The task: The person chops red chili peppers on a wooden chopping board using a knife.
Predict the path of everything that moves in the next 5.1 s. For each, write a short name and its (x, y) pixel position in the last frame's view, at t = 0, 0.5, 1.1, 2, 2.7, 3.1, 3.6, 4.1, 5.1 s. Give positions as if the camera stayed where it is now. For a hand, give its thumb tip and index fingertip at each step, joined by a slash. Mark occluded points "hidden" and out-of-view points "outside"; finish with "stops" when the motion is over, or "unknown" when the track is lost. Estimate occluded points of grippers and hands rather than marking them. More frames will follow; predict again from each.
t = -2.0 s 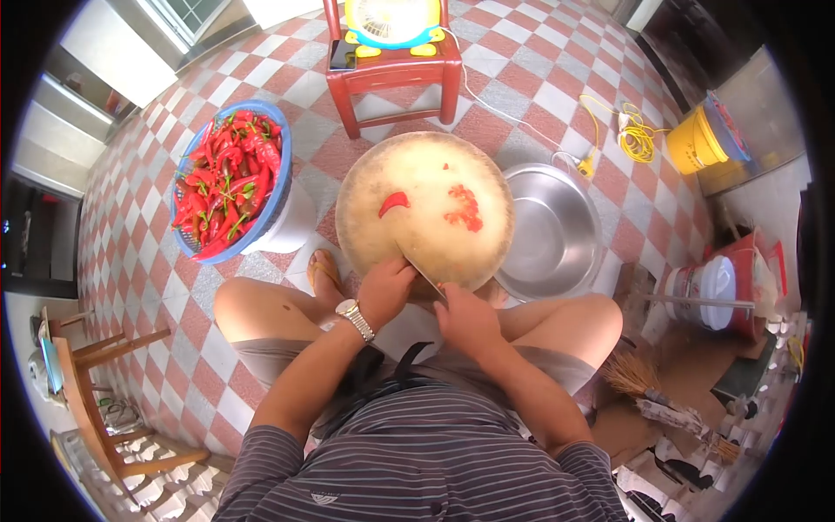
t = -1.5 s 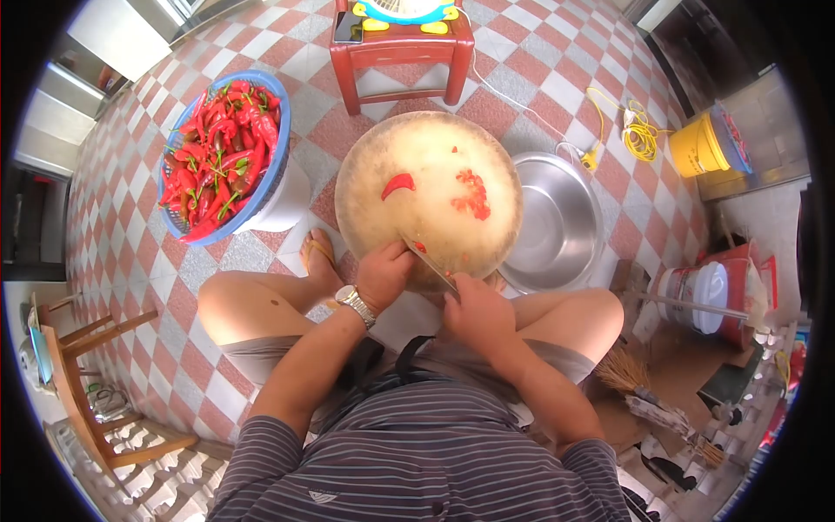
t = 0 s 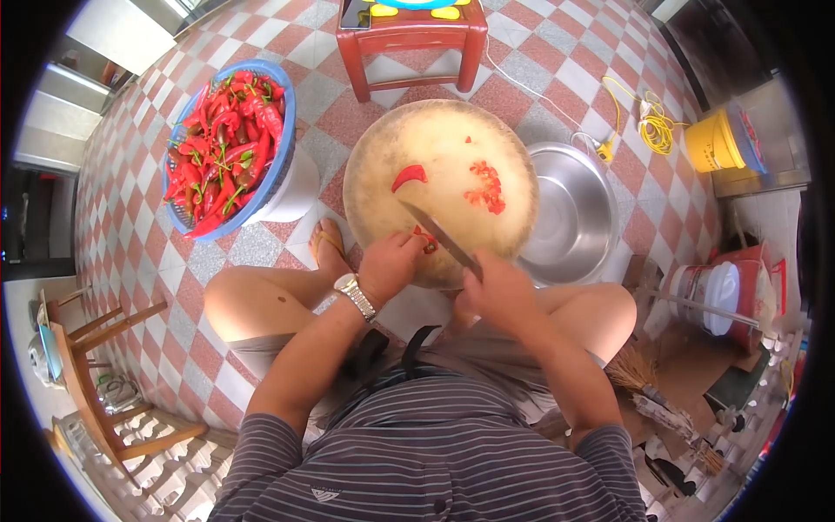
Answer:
steel cleaver with dark handle: (442, 240) (476, 239) (450, 236) (446, 240) (434, 237) (430, 230) (426, 231) (473, 217) (461, 228)
curved red chili pepper: (410, 174) (410, 174) (410, 174) (410, 174) (410, 174) (410, 174) (410, 174) (413, 173) (434, 230)
short red chili piece with stem: (425, 241) (436, 231) (440, 232) (435, 233) (418, 238) hidden hidden hidden hidden
left hand: (419, 255)/(424, 246) (431, 241)/(430, 230) (434, 242)/(441, 235) (429, 242)/(435, 238) (410, 238)/(409, 237) (386, 220)/(383, 215) (376, 207)/(371, 200) (407, 184)/(405, 176) (427, 241)/(434, 231)
right hand: (467, 272)/(478, 266) (488, 276)/(499, 264) (465, 277)/(476, 269) (464, 275)/(477, 264) (453, 272)/(466, 262) (451, 264)/(462, 255) (443, 266)/(456, 256) (482, 255)/(492, 244) (480, 257)/(491, 252)

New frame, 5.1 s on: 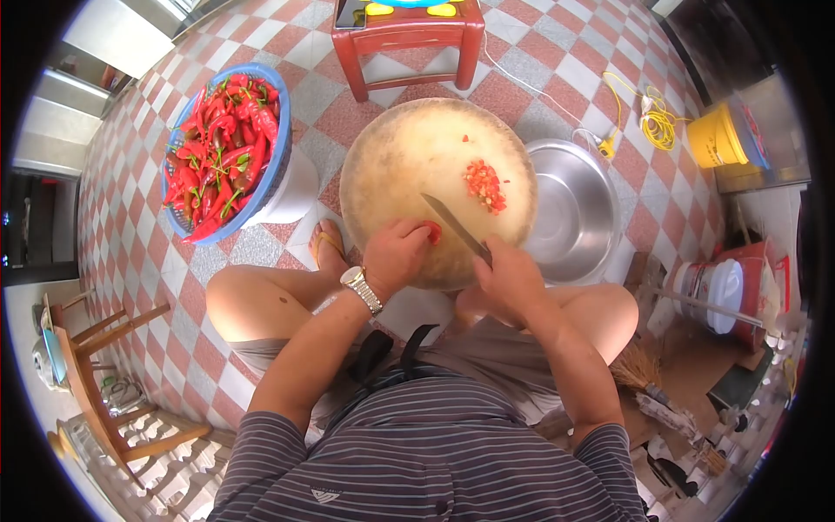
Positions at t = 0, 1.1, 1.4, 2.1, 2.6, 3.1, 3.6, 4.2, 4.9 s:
steel cleaver with dark handle: (458, 228) (414, 219) (435, 227) (470, 228) (466, 237) (445, 218) (496, 214) (536, 214) (514, 224)
curved red chili pepper: (431, 231) (431, 228) (429, 232) (387, 191) stops
red chili slice: hidden hidden (439, 207) (446, 212) (449, 232) (447, 231) (451, 232) (455, 237) (453, 229)
left hand: (424, 241)/(430, 231) (426, 244)/(432, 234) (430, 248)/(432, 236) (434, 225)/(444, 214) (436, 238)/(444, 230) (437, 239)/(445, 231) (442, 229)/(446, 225) (486, 203)/(490, 200) (444, 231)/(450, 222)
right hand: (477, 258)/(488, 252) (450, 248)/(456, 238) (461, 250)/(467, 239) (489, 260)/(497, 253) (491, 268)/(500, 263) (472, 254)/(480, 246) (517, 244)/(521, 240) (538, 251)/(541, 249) (520, 263)/(526, 254)

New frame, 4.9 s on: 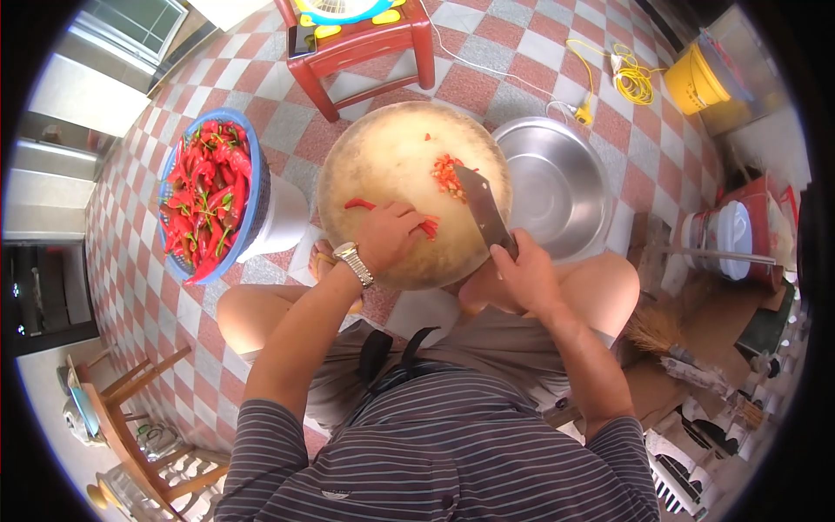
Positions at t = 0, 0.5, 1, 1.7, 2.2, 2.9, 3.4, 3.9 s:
steel cleaver with dark handle: (484, 210) (448, 227) (431, 231) (426, 214) (421, 221) (407, 215) (414, 216) (426, 214)
left hand: (419, 231)/(423, 221) (424, 230)/(421, 227) (424, 229)/(425, 219) (418, 231)/(421, 226) (416, 231)/(417, 230) (408, 237)/(411, 234) (372, 243)/(371, 238) (357, 233)/(362, 227)
right hand: (496, 248)/(504, 238) (462, 260)/(473, 247) (448, 268)/(461, 259) (448, 254)/(458, 245) (444, 249)/(455, 240) (430, 249)/(440, 237) (432, 248)/(444, 237) (446, 244)/(455, 236)

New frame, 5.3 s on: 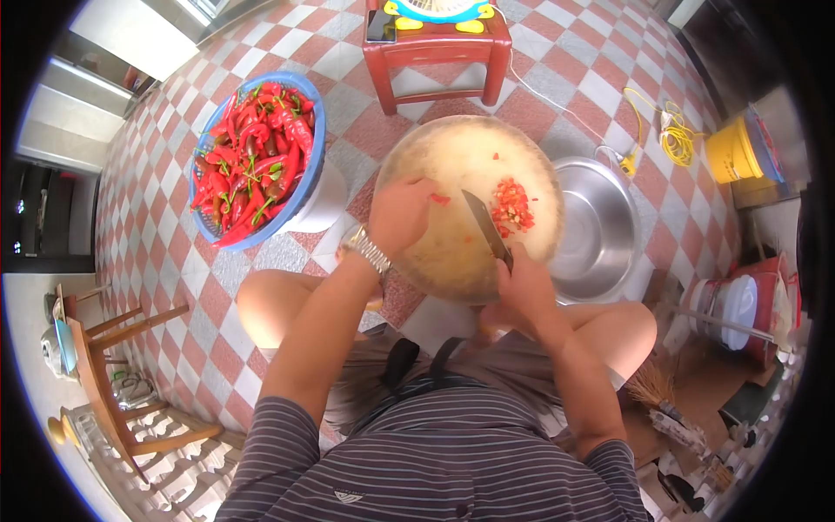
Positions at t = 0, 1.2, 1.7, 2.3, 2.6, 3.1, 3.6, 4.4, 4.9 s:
steel cleaver with dark handle: (487, 228) (467, 230) (460, 222) (506, 227) (498, 234) (471, 239) (467, 236) (455, 222) (454, 226)
curved red chili pepper: (434, 196) (452, 223) (449, 222) (453, 223) (460, 230) (454, 232) stops
left hand: (429, 198)/(434, 193) (450, 232)/(452, 226) (445, 233)/(450, 226) (452, 221)/(457, 218) (459, 236)/(460, 229) (456, 241)/(460, 235) (457, 241)/(461, 236) (457, 244)/(458, 238) (445, 250)/(453, 240)
right hand: (499, 262)/(508, 252) (489, 262)/(498, 253) (482, 249)/(490, 246) (521, 262)/(528, 249) (511, 267)/(520, 260) (492, 281)/(496, 264) (491, 262)/(494, 256) (480, 256)/(485, 249) (480, 258)/(487, 248)

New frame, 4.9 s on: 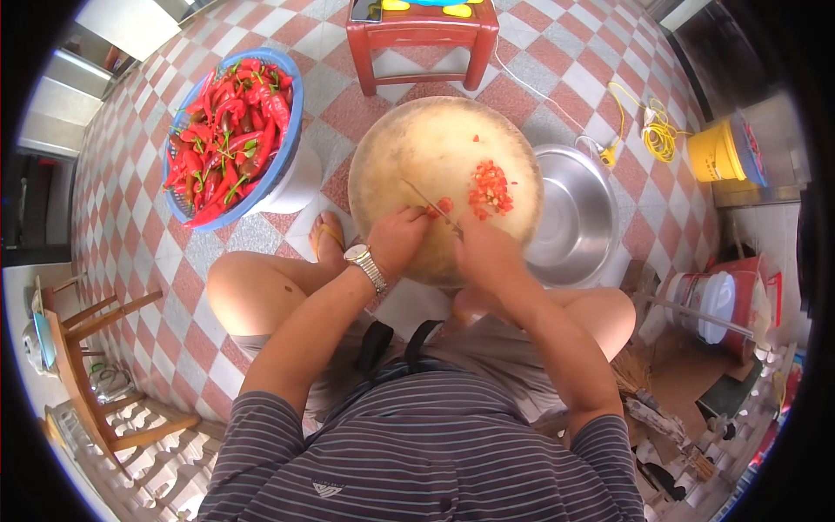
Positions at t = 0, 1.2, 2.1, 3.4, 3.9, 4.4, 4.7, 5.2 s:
steel cleaver with dark handle: (432, 206) (422, 217) (419, 219) (408, 222) (407, 223) (406, 221) (423, 213) (516, 163)
left hand: (422, 231)/(430, 221) (410, 230)/(417, 223) (402, 237)/(408, 228) (401, 242)/(407, 233) (398, 243)/(405, 235) (383, 241)/(389, 234) (381, 210)/(379, 206) (426, 212)/(430, 205)
right hand: (457, 239)/(465, 229) (449, 247)/(452, 239) (448, 250)/(451, 245) (436, 255)/(443, 244) (433, 252)/(442, 241) (428, 255)/(436, 247) (445, 240)/(450, 229) (511, 207)/(518, 201)

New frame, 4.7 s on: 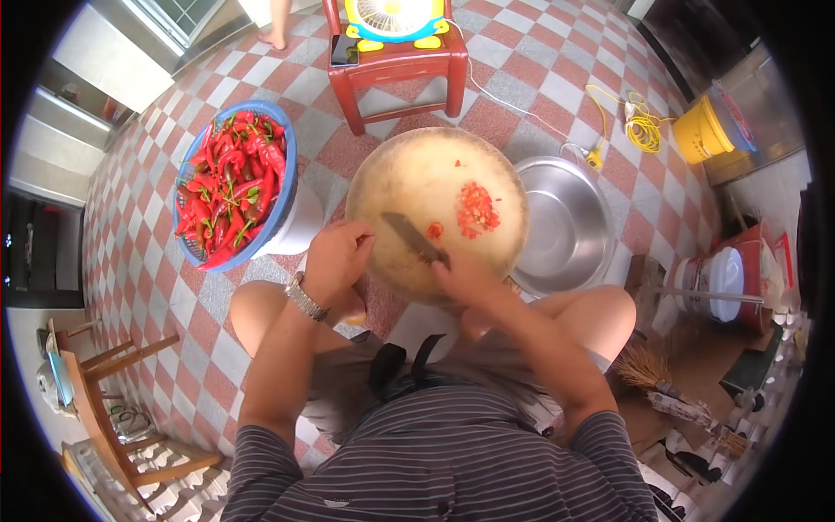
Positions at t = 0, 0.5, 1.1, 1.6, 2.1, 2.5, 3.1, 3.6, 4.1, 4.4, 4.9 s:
steel cleaver with dark handle: (415, 239) (493, 180) (528, 202) (514, 215) (497, 205) (493, 208) (480, 199) (476, 200) (468, 221) (471, 208) (464, 213)
left hand: (373, 240)/(372, 236) (415, 237)/(418, 230) (464, 248)/(476, 214) (451, 248)/(453, 244) (454, 265)/(453, 262) (448, 281)/(444, 273) (439, 287)/(436, 277) (425, 285)/(424, 284) (426, 289)/(412, 291) (342, 248)/(363, 257) (297, 269)/(307, 294)
right hand: (438, 262)/(442, 251) (493, 222)/(500, 216) (522, 235)/(522, 240) (515, 249)/(524, 242) (513, 233)/(523, 224) (507, 242)/(517, 236) (494, 232)/(505, 224) (497, 230)/(505, 221) (495, 250)/(498, 239) (497, 243)/(500, 228) (479, 247)/(483, 229)

